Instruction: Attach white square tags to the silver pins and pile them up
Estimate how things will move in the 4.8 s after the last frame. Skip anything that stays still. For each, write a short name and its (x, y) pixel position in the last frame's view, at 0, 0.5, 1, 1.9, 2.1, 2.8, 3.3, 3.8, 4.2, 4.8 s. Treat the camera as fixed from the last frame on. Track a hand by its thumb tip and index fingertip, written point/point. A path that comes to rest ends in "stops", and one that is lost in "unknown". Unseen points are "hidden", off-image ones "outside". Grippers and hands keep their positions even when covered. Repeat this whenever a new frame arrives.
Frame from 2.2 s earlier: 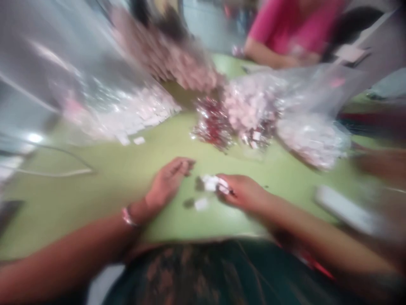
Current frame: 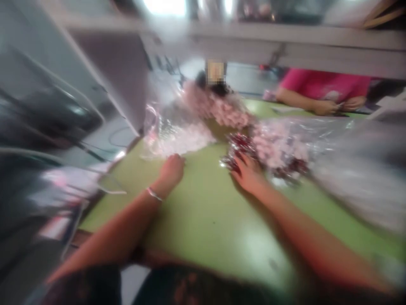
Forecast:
heap of silver pins: (236, 158) (235, 170) (237, 166) stops
white square tag: (193, 167) (209, 173) (217, 175) (225, 184) (225, 188) (208, 217) stops
silver pin: hidden hidden hidden (232, 187) (231, 190) (225, 224) stops
white square tag: hidden hidden hidden hidden hidden hidden hidden (207, 179) (209, 185) (217, 186)
left hand: (184, 164)/(186, 163) (209, 174)/(211, 171) (219, 181)/(222, 174) (223, 184)/(225, 182) (225, 189)/(226, 188) unknown
right hand: (236, 171)/(235, 158) (238, 185)/(235, 170) (238, 180)/(239, 180) (235, 190)/(233, 195) (234, 192)/(233, 197) (225, 198)/(228, 208) (242, 182)/(239, 185) (235, 185)/(234, 186) (235, 187)/(234, 188) (232, 192)/(230, 196)

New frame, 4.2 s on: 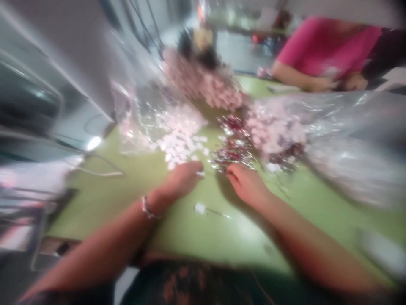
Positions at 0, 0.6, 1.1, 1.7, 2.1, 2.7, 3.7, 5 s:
white square tag: (200, 174) (209, 176) (214, 184) (209, 205) stops
silver pin: hidden (219, 178) (220, 184) (225, 210) stops
white square tag: hidden hidden hidden hidden hidden (210, 172) (206, 197) (206, 197)
silver pin: hidden hidden hidden hidden hidden (221, 173) (221, 202) (221, 202)
left hand: (202, 175)/(203, 172) (211, 171)/(212, 168) (216, 183)/(215, 183) (198, 159)/(193, 158) (194, 161)/(200, 156) (212, 175)/(213, 162) (204, 159)/(208, 156) (206, 168)/(207, 162)
right hand: (228, 174)/(227, 176) (225, 181)/(223, 185) (224, 186)/(224, 191) (231, 169)/(230, 172) (231, 169)/(231, 172) (228, 175)/(225, 178) (225, 176)/(224, 179) (226, 172)/(225, 178)

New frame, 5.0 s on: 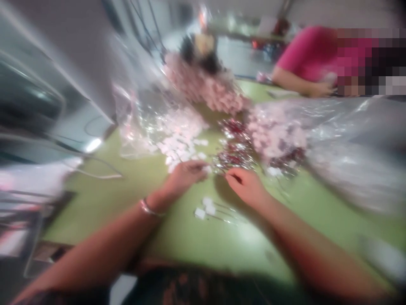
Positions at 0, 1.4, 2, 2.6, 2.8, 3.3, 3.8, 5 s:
white square tag: (207, 169) (211, 180) (216, 185) (208, 193) stops
silver pin: (221, 174) (220, 182) (222, 187) (221, 203) (221, 203) (221, 203) (221, 203) hidden
white square tag: hidden hidden hidden hidden (192, 161) (205, 170) (214, 179) (212, 202)
silver pin: hidden hidden hidden hidden hidden (223, 177) (221, 183) (227, 210)
left hand: (207, 172)/(208, 166) (210, 181)/(215, 175) (215, 187)/(220, 183) (194, 167)/(205, 170) (194, 163)/(202, 157) (205, 171)/(205, 170) (212, 179)/(214, 175) (199, 164)/(197, 160)
right hand: (228, 176)/(226, 182) (224, 186)/(223, 194) (222, 188)/(227, 198) (237, 174)/(236, 176) (236, 175)/(235, 179) (228, 181)/(228, 187) (227, 187)/(226, 194) (228, 177)/(229, 178)

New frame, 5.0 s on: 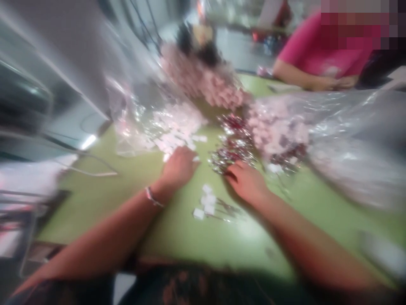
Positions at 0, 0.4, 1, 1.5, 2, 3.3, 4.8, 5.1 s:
white square tag: (196, 158) (206, 168) (210, 172) (211, 176) (216, 182) (216, 184) (200, 190) (200, 190)
silver pin: hidden (225, 169) (222, 173) (221, 176) (221, 183) (223, 186) (217, 199) (217, 199)
left hand: (198, 160)/(196, 157) (205, 169)/(209, 150) (212, 176)/(213, 161) (213, 180)/(216, 170) (217, 186)/(220, 178) (215, 188)/(220, 183) (211, 175)/(214, 167) (212, 175)/(212, 173)
right hand: (228, 173)/(228, 174) (231, 172)/(228, 173) (231, 176)/(227, 178) (228, 179)/(226, 183) (228, 184)/(229, 188) (226, 185)/(226, 194) (226, 178)/(223, 181) (228, 177)/(227, 183)

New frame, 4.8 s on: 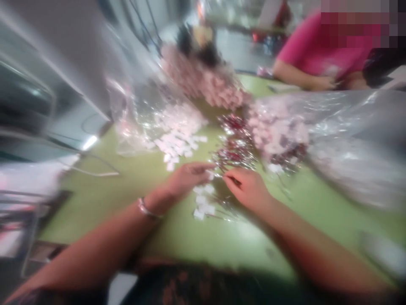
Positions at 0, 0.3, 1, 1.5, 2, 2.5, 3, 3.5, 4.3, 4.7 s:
white square tag: (210, 174) (213, 176) (212, 179) (214, 188) (213, 185) (213, 186) (211, 194) (215, 230) stops
silver pin: (220, 176) (222, 177) (221, 178) (220, 188) (219, 186) (219, 186) hidden hidden hidden hidden
left hand: (212, 175)/(214, 167) (212, 175)/(213, 173) (212, 175)/(210, 178) (217, 186)/(214, 188) (213, 183)/(213, 183) (215, 187)/(213, 186) (216, 199)/(216, 194) (190, 158)/(193, 157) (210, 170)/(212, 168) (211, 174)/(214, 168)
right hand: (227, 178)/(223, 182) (228, 177)/(227, 183) (230, 179)/(229, 186) (224, 186)/(224, 194) (221, 187)/(222, 193) (223, 189)/(224, 197) (226, 170)/(227, 172) (225, 177)/(224, 180) (227, 180)/(225, 183) (229, 179)/(228, 183)

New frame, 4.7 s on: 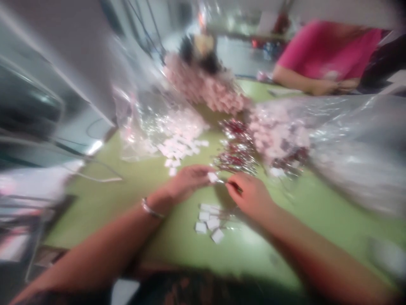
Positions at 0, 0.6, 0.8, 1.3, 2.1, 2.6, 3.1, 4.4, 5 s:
white square tag: (213, 177) (212, 180) (215, 184) (215, 185) (216, 189) (212, 203) stops
silver pin: (222, 181) (222, 182) (222, 184) (222, 186) (223, 190) (229, 208) (229, 208) hidden hidden
white square tag: (173, 172) (173, 172) (173, 172) (173, 172) (173, 172) (174, 162) (189, 170) (212, 186) (214, 184)
left hand: (212, 179)/(216, 172) (213, 180)/(215, 176) (215, 186)/(216, 181) (217, 190)/(217, 185) (218, 194)/(219, 190) (182, 166)/(173, 167) (192, 172)/(191, 174) (213, 187)/(212, 183) (216, 188)/(214, 183)
right hand: (231, 184)/(229, 187) (230, 184)/(231, 189) (229, 185)/(229, 191) (227, 189)/(225, 192) (228, 193)/(228, 197) (230, 172)/(230, 173) (228, 173)/(225, 174) (226, 192)/(227, 199) (224, 188)/(225, 195)

